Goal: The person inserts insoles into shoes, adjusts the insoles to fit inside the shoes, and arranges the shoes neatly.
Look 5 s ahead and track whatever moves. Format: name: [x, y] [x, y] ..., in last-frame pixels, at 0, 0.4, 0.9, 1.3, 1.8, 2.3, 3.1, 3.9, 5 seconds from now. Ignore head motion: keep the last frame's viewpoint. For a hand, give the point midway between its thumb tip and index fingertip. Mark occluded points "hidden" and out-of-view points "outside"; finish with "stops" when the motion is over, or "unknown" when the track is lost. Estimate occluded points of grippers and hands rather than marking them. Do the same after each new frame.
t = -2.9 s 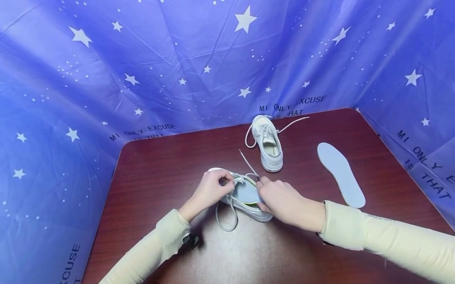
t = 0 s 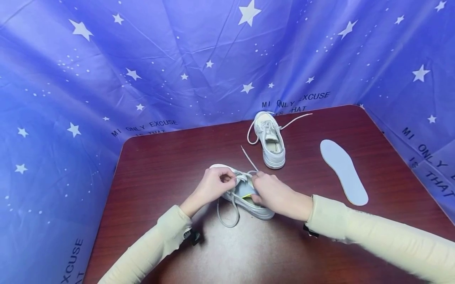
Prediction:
right hand: [261, 191] [260, 192] [260, 194] [261, 195] [259, 190] [279, 207] [274, 203] [272, 205] [273, 207]

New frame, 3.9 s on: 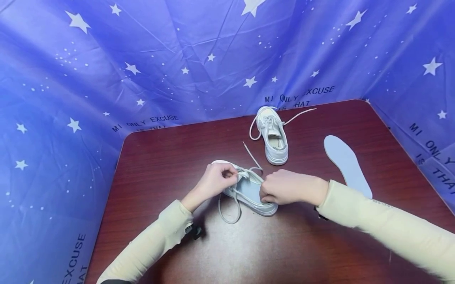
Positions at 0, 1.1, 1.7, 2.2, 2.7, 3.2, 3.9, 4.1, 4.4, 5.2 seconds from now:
left hand: [243, 178] [244, 178] [244, 174] [247, 173] [248, 172] [249, 173] [248, 175] [248, 177] [242, 181] [238, 187]
right hand: [275, 203] [276, 205] [279, 206] [276, 215] [274, 219] [261, 207] [258, 205] [260, 206] [267, 204] [288, 195]

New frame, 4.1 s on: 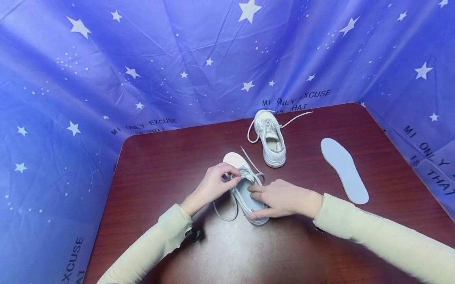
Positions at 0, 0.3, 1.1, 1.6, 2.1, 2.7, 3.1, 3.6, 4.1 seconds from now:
white sneaker: [246, 189] [246, 189] [242, 188] [217, 170] [188, 152] [180, 151] stops
light blue insole: [247, 196] [248, 195] [244, 196] [219, 175] [189, 153] [179, 154] stops
left hand: [246, 178] [240, 183] [236, 189] [213, 169] [184, 148] [174, 147] [173, 147] [177, 148] [214, 166]
right hand: [258, 207] [264, 206] [286, 196] [289, 196] [290, 197] [291, 198] [290, 199] [288, 198] [284, 194]

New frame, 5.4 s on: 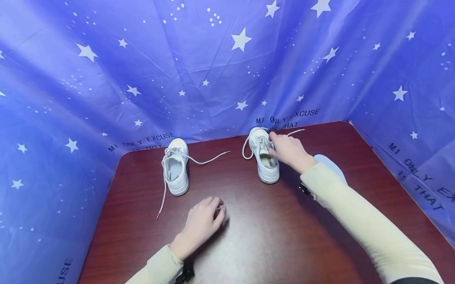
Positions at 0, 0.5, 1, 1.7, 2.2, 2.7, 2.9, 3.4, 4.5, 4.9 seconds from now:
white sneaker: [264, 155] [265, 155] [264, 155] [260, 172] [255, 200] [257, 211] [257, 211] [258, 210] stops
left hand: [228, 208] [227, 208] [226, 207] [223, 202] [223, 201] [225, 201] [227, 201] [253, 205] [264, 209] [257, 199]
right hand: [277, 145] [279, 146] [281, 150] [278, 166] [274, 195] [273, 204] [275, 204] [288, 216] [291, 219] [294, 221]

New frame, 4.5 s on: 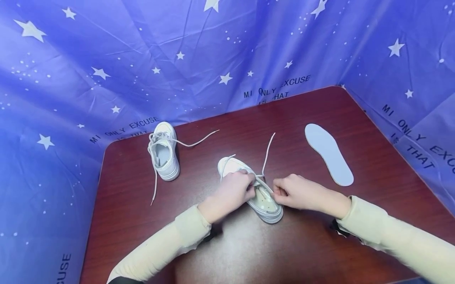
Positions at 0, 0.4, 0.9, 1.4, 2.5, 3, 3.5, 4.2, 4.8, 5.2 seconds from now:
left hand: [255, 189] [248, 180] [249, 177] [257, 185] [244, 166] [241, 168] [247, 162] [250, 165] [251, 165] [256, 169]

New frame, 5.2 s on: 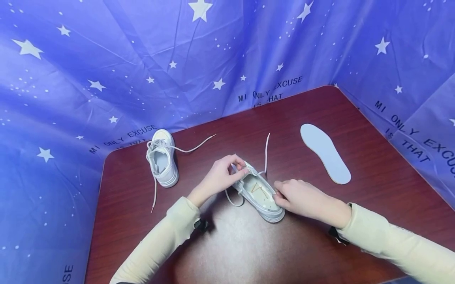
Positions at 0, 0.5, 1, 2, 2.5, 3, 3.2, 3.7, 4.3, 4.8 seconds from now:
light blue insole: [326, 153] [326, 153] [326, 153] [326, 153] [324, 152] [323, 151] [324, 152] [321, 152] [305, 165] [301, 180]
left hand: [252, 171] [240, 169] [213, 178] [206, 185] [206, 186] [206, 187] [206, 188] [206, 187] [207, 187] [210, 187]
right hand: [287, 197] [284, 193] [297, 183] [333, 151] [331, 149] [330, 148] [331, 148] [327, 153] [313, 161] [306, 175]

